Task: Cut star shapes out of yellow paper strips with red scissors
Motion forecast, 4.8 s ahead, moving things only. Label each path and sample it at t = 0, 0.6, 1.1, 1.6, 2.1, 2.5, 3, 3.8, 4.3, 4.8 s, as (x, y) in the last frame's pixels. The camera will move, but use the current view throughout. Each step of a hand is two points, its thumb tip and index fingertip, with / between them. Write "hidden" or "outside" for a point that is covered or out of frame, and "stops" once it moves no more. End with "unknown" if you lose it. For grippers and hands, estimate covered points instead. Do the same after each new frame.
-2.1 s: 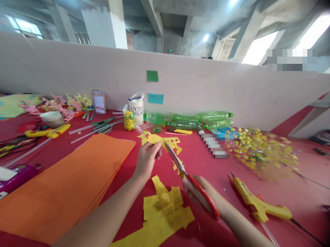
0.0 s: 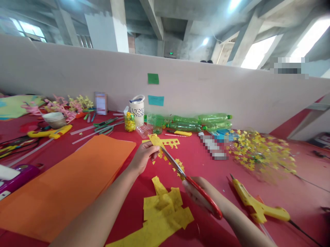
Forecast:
small yellow paper strip with star cutouts: (156, 141) (158, 143) (160, 144) (160, 144) (157, 140) (161, 143) (161, 142) (166, 141) stops
left hand: (159, 147)/(157, 154) (163, 147)/(163, 155) (164, 147)/(165, 156) (164, 147)/(165, 155) (161, 145)/(160, 152) (162, 148)/(163, 153) stops
right hand: (181, 183)/(192, 196) (182, 179)/(188, 196) (181, 177)/(185, 197) (181, 177)/(187, 198) (180, 177)/(188, 195) (182, 178)/(187, 195) (181, 177)/(189, 193) (183, 180)/(188, 196) stops

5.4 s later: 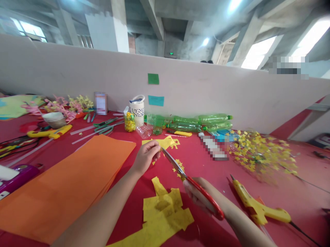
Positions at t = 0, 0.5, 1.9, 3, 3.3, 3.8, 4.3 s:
small yellow paper strip with star cutouts: (167, 143) (166, 143) (163, 142) (172, 145) (171, 145) (172, 148) (173, 150)

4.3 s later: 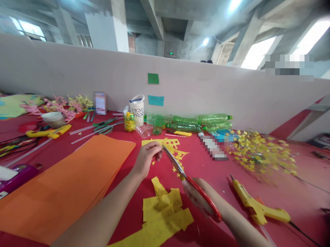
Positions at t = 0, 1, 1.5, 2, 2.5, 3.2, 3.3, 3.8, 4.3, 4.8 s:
red-handled scissors: (188, 178) (187, 178) (188, 178) (186, 178) (197, 166) (202, 160) (205, 159) (202, 162) (196, 168) (188, 176)
small yellow paper strip with star cutouts: (172, 150) (170, 144) (171, 143) (168, 146) (174, 161) (178, 157) (180, 164) (185, 166) (184, 169) (159, 147)
left hand: (162, 147)/(161, 153) (163, 148)/(162, 152) (163, 148)/(162, 153) (162, 148)/(163, 151) (170, 156)/(172, 157) (170, 156)/(171, 153) (172, 161)/(174, 159) (175, 160)/(177, 160) (181, 165)/(180, 168) (160, 143)/(158, 147)
right hand: (181, 180)/(190, 196) (182, 180)/(188, 197) (181, 180)/(189, 196) (177, 183)/(189, 197) (189, 168)/(196, 182) (192, 166)/(198, 173) (193, 166)/(198, 172) (191, 171)/(195, 174) (186, 175)/(191, 180) (181, 183)/(194, 190)

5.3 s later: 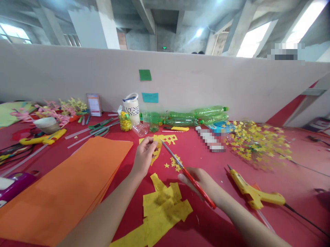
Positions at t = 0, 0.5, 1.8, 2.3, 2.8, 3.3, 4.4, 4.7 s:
small yellow paper strip with star cutouts: (156, 149) (157, 149) (156, 149) (156, 149) (158, 150) (162, 149) (164, 146) (164, 146)
right hand: (178, 178)/(193, 183) (177, 176)/(191, 185) (179, 174)/(186, 187) (179, 175)/(188, 188) (179, 173)/(187, 186) (180, 173)/(184, 187) (178, 172)/(183, 191) (178, 173)/(183, 190)

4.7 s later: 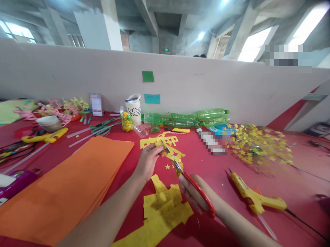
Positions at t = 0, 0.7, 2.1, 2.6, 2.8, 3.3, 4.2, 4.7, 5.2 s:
red-handled scissors: (185, 174) (185, 174) (184, 174) (184, 171) (187, 167) (183, 175) stops
small yellow paper strip with star cutouts: (166, 148) (159, 149) (156, 155) (157, 150) (165, 139) (158, 140) (151, 142) stops
left hand: (164, 146)/(164, 147) (159, 143)/(159, 143) (158, 144)/(157, 148) (156, 142)/(156, 143) (165, 147)/(166, 159) (160, 143)/(162, 152) (157, 142)/(158, 150) stops
right hand: (179, 174)/(184, 192) (177, 174)/(186, 190) (181, 175)/(185, 196) (182, 172)/(186, 191) (183, 168)/(185, 186) (177, 174)/(183, 190) (177, 179)/(184, 195) (177, 176)/(184, 193) (178, 176)/(184, 195)

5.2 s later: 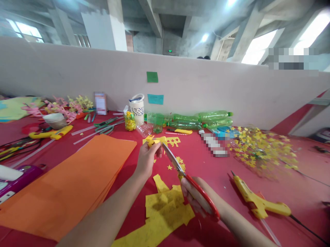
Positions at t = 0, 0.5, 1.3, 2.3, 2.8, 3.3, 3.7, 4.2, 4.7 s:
small yellow paper strip with star cutouts: (154, 141) (153, 141) (154, 142) (154, 143) (159, 142) (159, 144) (160, 145) stops
left hand: (160, 142)/(160, 149) (160, 142)/(159, 150) (160, 143)/(159, 152) (161, 144)/(162, 150) (162, 145)/(162, 147) (165, 145)/(165, 151) (167, 146)/(167, 151) (166, 146)/(166, 155) (165, 146)/(166, 155)

